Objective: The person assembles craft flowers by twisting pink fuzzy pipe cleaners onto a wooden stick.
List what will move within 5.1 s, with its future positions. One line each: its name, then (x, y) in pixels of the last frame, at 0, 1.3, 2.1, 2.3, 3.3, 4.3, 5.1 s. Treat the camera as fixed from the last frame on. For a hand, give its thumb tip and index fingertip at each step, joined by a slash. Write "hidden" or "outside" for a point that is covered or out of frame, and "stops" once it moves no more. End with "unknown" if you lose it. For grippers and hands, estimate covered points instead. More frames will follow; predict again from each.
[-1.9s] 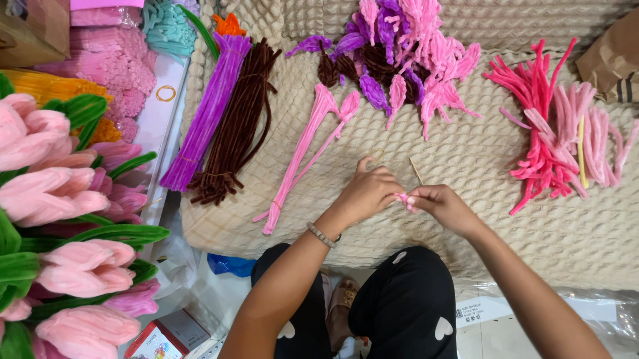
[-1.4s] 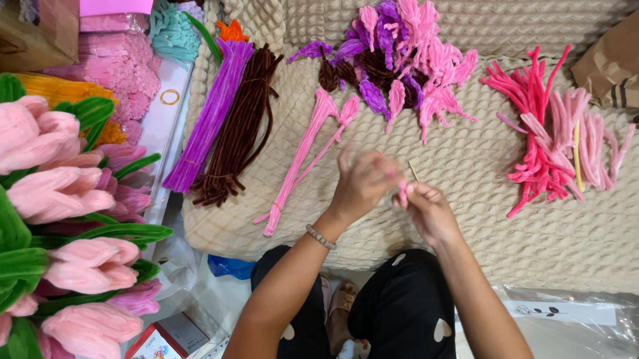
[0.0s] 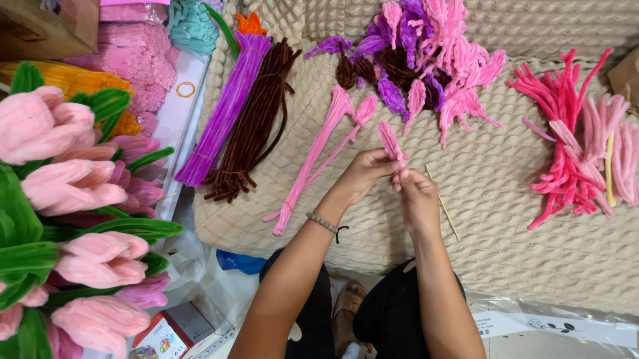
pink pipe cleaner petal: (391, 145) (384, 147) (391, 183) (389, 160) (382, 159) (393, 141) (388, 146)
left hand: (403, 162)/(403, 157) (392, 160)/(390, 156) (398, 195)/(396, 193) (390, 170)/(389, 168) (393, 163)/(394, 160) (395, 146)/(399, 128) (407, 141)/(400, 151)
right hand: (404, 167)/(396, 180) (392, 169)/(394, 167) (394, 169)/(398, 171) (398, 165)/(409, 151) (385, 169)/(382, 187) (392, 154)/(384, 164) (387, 164)/(381, 178)

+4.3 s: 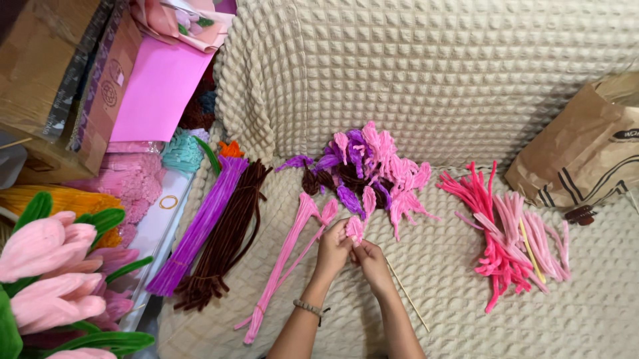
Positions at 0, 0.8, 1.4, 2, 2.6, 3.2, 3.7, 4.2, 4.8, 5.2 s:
pink pipe cleaner petal: (354, 230) (349, 235) (348, 243) (356, 234) (346, 229) (345, 237) (353, 231) (356, 233) (358, 230) (348, 234)
left hand: (357, 235)/(358, 219) (363, 230)/(358, 239) (345, 232)/(352, 223) (348, 238)/(353, 241) (361, 233)/(358, 235) (356, 232)/(355, 224) (359, 230)/(356, 214) (352, 238)/(356, 241) (352, 236)/(350, 238) (352, 234)/(348, 240)
right hand: (355, 241)/(349, 251) (351, 251)/(347, 264) (355, 256)/(353, 269) (359, 245)/(353, 260) (351, 247)/(345, 261) (352, 250)/(349, 265) (357, 243)/(350, 254) (357, 241)/(350, 255) (361, 242)/(351, 248) (351, 243)/(344, 255)

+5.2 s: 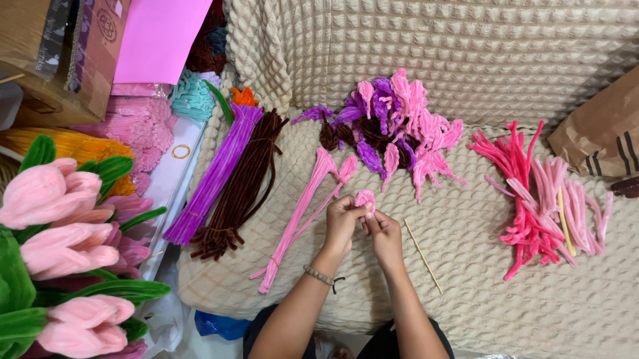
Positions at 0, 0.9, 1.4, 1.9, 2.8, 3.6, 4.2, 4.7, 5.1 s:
pink pipe cleaner petal: (365, 201) (366, 203) (368, 205) (378, 196) (381, 197) (376, 201) (370, 207) (370, 207) (377, 205)
left hand: (369, 202)/(364, 207) (364, 206)/(358, 202) (363, 202)/(361, 201) (374, 196)/(365, 186) (385, 208)/(375, 213) (372, 211)/(379, 199) (371, 198)/(371, 190) (364, 195)/(365, 191) (374, 199)/(374, 191)
right hand: (368, 211)/(360, 223) (371, 214)/(364, 227) (372, 217)/(367, 232) (379, 213)/(377, 210) (375, 216)/(373, 217) (370, 213)/(360, 223) (367, 217)/(359, 227) (371, 216)/(364, 226) (375, 213)/(362, 223)

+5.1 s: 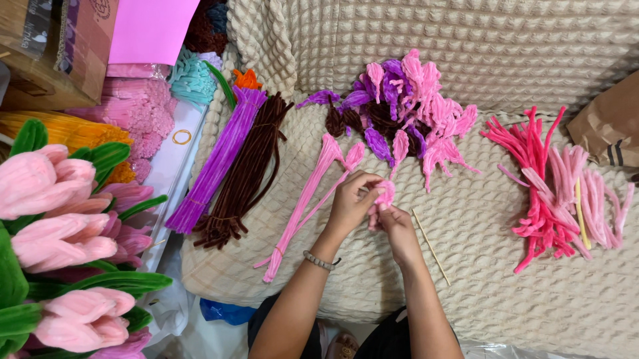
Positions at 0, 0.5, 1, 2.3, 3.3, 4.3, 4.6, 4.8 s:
pink pipe cleaner petal: (384, 194) (386, 192) (370, 198) (373, 181) (364, 180) (382, 171) (372, 172) (378, 172)
left hand: (382, 189)/(382, 181) (383, 197)/(382, 191) (383, 197)/(370, 211) (389, 194)/(380, 208) (388, 195)/(382, 197) (392, 194)/(387, 194) (388, 190)/(380, 187) (388, 194)/(384, 191)
right hand: (382, 203)/(368, 212) (384, 202)/(374, 217) (371, 207)/(365, 227) (382, 203)/(377, 207) (390, 202)/(388, 199) (388, 202)/(385, 202) (385, 200)/(386, 199) (385, 202)/(381, 202)

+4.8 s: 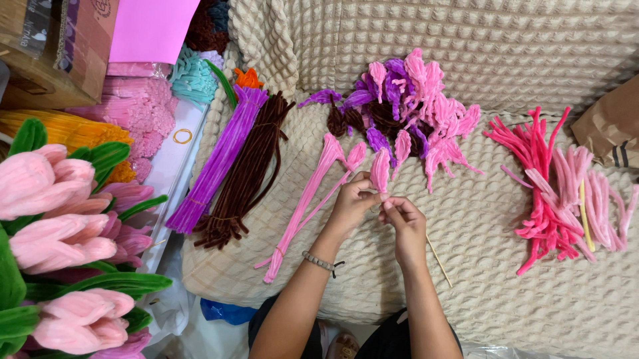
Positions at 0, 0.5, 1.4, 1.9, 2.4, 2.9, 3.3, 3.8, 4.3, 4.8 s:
pink pipe cleaner petal: (380, 173) (382, 175) (383, 198) (383, 198) (383, 203) (383, 212) (379, 223) (377, 207) (368, 207) (402, 180)
left hand: (390, 194)/(386, 191) (390, 202)/(389, 194) (380, 201)/(381, 194) (380, 201)/(382, 191) (378, 204)/(382, 196) (383, 208)/(386, 198) (382, 209)/(386, 201) (379, 195)/(379, 181) (347, 179)/(347, 172) (317, 183)/(315, 176)
right hand: (387, 203)/(383, 202) (385, 206)/(382, 206) (379, 205)/(378, 205) (382, 206)/(382, 203) (382, 207)/(386, 202) (391, 204)/(392, 201) (387, 204)/(388, 202) (376, 211)/(372, 211) (385, 222)/(382, 222) (401, 197)/(397, 191)

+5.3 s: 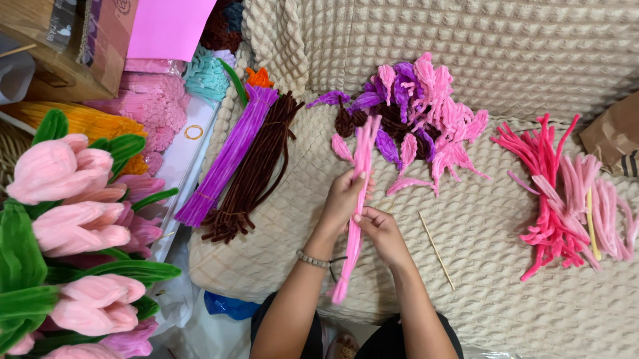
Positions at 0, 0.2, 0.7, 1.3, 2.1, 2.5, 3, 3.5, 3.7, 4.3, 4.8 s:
bundle of long pink pipe cleaners: (356, 207) (371, 203) (356, 196) (375, 189) (378, 188) (376, 188) (374, 190) (401, 200) (418, 198) (366, 168) (316, 172)
small bunch of pink pipe cleaners: hidden hidden hidden hidden hidden hidden hidden (436, 199) (455, 201) (476, 214) (425, 209)
left hand: (365, 171)/(373, 177) (372, 183)/(350, 176) (376, 190)/(373, 196) (386, 191)/(387, 190) (384, 197)/(383, 197) (388, 196)/(385, 193) (380, 191)/(379, 196) (415, 231)/(408, 203) (402, 227)/(401, 228) (296, 173)/(298, 168) (310, 191)/(294, 184)
right hand: (351, 215)/(345, 210) (370, 207)/(364, 204) (351, 219)/(354, 212) (377, 202)/(373, 208) (377, 200)/(377, 200) (383, 202)/(381, 193) (384, 201)/(380, 195) (426, 201)/(424, 199) (449, 201)/(446, 199) (490, 210)/(486, 207) (433, 201)/(429, 204)

